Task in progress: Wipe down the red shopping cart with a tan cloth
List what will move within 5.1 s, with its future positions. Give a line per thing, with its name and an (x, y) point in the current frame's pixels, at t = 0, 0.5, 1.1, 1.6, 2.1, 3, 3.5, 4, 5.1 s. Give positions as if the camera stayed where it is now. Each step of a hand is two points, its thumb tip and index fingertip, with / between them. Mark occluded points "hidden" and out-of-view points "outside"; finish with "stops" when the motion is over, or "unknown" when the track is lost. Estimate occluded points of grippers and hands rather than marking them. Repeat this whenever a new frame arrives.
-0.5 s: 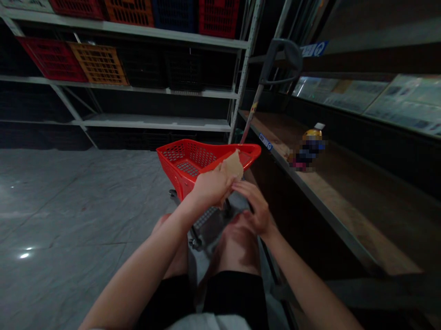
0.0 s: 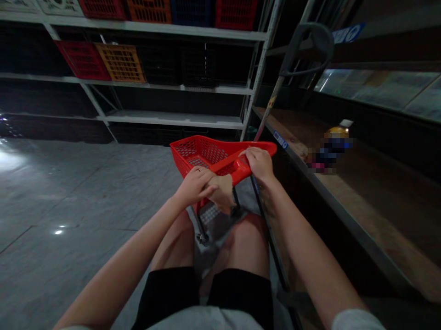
red shopping cart: (215, 163) (214, 167) (217, 169) (220, 171) (218, 169) (218, 156) (221, 155) (219, 155) (215, 155)
tan cloth: (221, 192) (250, 198) (208, 175) (233, 188) (195, 166) (191, 174) (210, 171) (225, 168) (239, 162)
left hand: (220, 182)/(218, 181) (242, 177)/(238, 181) (203, 161)/(203, 169) (229, 185)/(225, 185) (191, 156)/(191, 165) (189, 171)/(184, 171) (205, 171)/(200, 171) (222, 166)/(216, 166) (232, 161)/(228, 161)
right hand: (247, 149)/(238, 157) (250, 152)/(244, 157) (251, 151)/(244, 158) (242, 177)/(245, 185) (249, 165)/(253, 171) (237, 149)/(235, 150) (240, 152)/(237, 152) (244, 150)/(234, 148) (253, 148)/(247, 149)

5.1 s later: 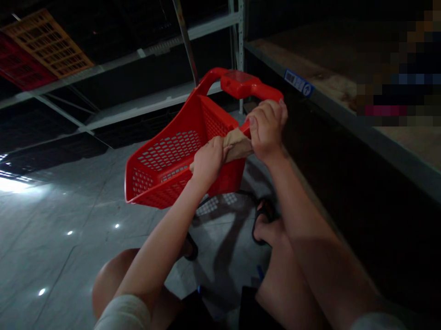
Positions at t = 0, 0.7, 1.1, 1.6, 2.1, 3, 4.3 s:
red shopping cart: (196, 147) (192, 153) (189, 152) (187, 151) (194, 149) (188, 146) (197, 138)
tan cloth: (236, 145) (178, 183) (211, 156) (217, 142) (212, 185) (197, 143) (199, 157)
left hand: (226, 147)/(221, 147) (168, 185)/(168, 183) (197, 170)/(206, 156) (217, 163)/(234, 151) (204, 185)/(215, 183) (195, 177)/(208, 168) (193, 162)/(193, 160)
right hand: (252, 118)/(243, 121) (236, 122)/(228, 125) (238, 124)/(230, 123) (236, 124)/(225, 130) (246, 117)/(230, 127) (213, 140)/(207, 139) (218, 127)/(215, 129)

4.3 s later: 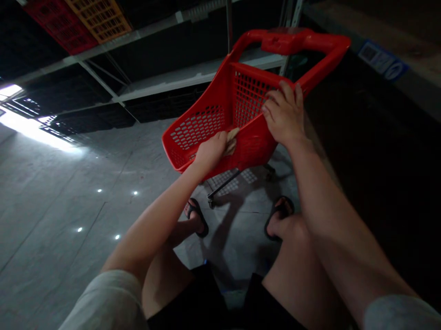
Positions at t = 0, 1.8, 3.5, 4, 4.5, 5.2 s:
tan cloth: (231, 140) (196, 166) (251, 156) (228, 179) (233, 183) (216, 164)
left hand: (224, 145)/(223, 143) (191, 176)/(190, 172) (220, 156)/(223, 152) (234, 152)/(242, 149) (238, 153)/(245, 151) (204, 151)/(201, 160)
right hand: (261, 109)/(255, 110) (255, 115)/(250, 118) (240, 156)/(245, 153) (225, 175)/(230, 175) (227, 180)/(232, 179) (214, 178)/(205, 171)

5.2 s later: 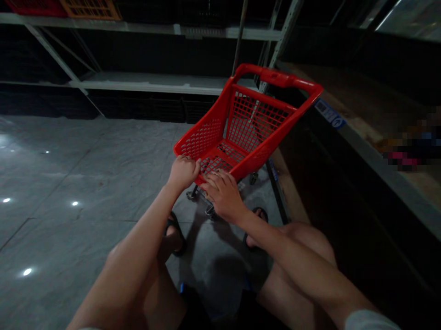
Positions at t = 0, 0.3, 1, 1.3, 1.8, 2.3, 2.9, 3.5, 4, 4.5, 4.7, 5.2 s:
red shopping cart: (238, 133) (236, 136) (236, 136) (243, 136) (240, 131) (235, 129) (233, 131) (229, 127) (234, 123) (232, 126) (234, 132) (228, 145)
tan cloth: (215, 175) (251, 154) (247, 192) (261, 193) (264, 184) (243, 182) (232, 191) (229, 194) (222, 141) (241, 169) (264, 194) (199, 142)
left hand: (201, 161)/(194, 169) (201, 166)/(199, 164) (217, 169)/(207, 167) (228, 174)/(225, 172) (232, 174)/(231, 174) (231, 174)/(232, 174) (231, 163)/(236, 161) (226, 164)/(219, 154) unknown
right hand: (212, 189)/(203, 182) (260, 163)/(251, 151) (235, 198)/(232, 195) (255, 193)/(257, 188) (258, 186)/(258, 180) (245, 185)/(241, 177) (236, 190)/(232, 185) (219, 158)/(222, 146) (203, 109)/(210, 99) (232, 159)/(232, 143) (244, 161)/(241, 156) (240, 146)/(226, 150)

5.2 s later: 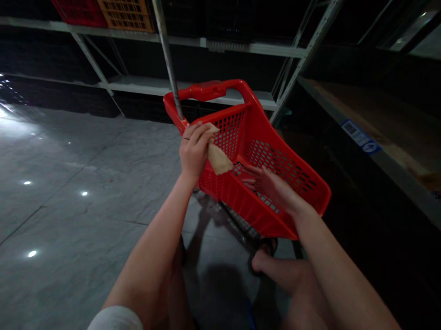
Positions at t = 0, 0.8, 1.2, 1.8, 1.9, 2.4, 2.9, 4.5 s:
red shopping cart: (247, 160) (240, 176) (229, 170) (226, 171) (223, 172) (219, 163) (233, 167) (239, 172)
tan cloth: (216, 154) (178, 178) (244, 222) (160, 186) (171, 190) (270, 199) (205, 198) hidden
left hand: (209, 139)/(215, 138) (172, 163)/(173, 162) (251, 226)/(239, 198) (169, 181)/(155, 173) (183, 183)/(165, 178) (258, 204)/(270, 199) (195, 203)/(211, 204) unknown
right hand: (261, 165)/(242, 165) (267, 227)/(251, 219) (265, 208)/(254, 206) (270, 199)/(259, 197) (266, 194)/(255, 186) (280, 181)/(261, 183) (268, 186)/(255, 193) (299, 166)/(274, 181)

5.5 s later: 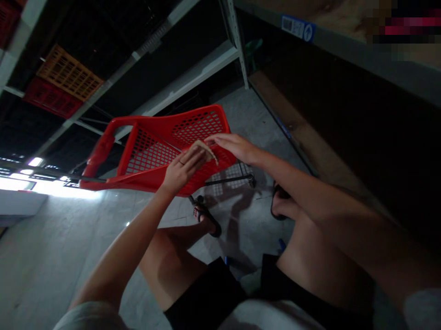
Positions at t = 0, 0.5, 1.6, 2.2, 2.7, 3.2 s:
tan cloth: (204, 150) (199, 183) (118, 182) (178, 147) (199, 172) (202, 170)
left hand: (195, 168)/(207, 161) (193, 191)/(202, 187) (134, 183)/(123, 178) (180, 164)/(185, 153) (198, 178)/(204, 178) (200, 179)/(209, 177)
right hand: (210, 138)/(203, 145) (180, 161)/(175, 159) (183, 157)/(179, 156) (192, 137)/(189, 136) (204, 136)/(191, 131) (219, 127)/(208, 117)

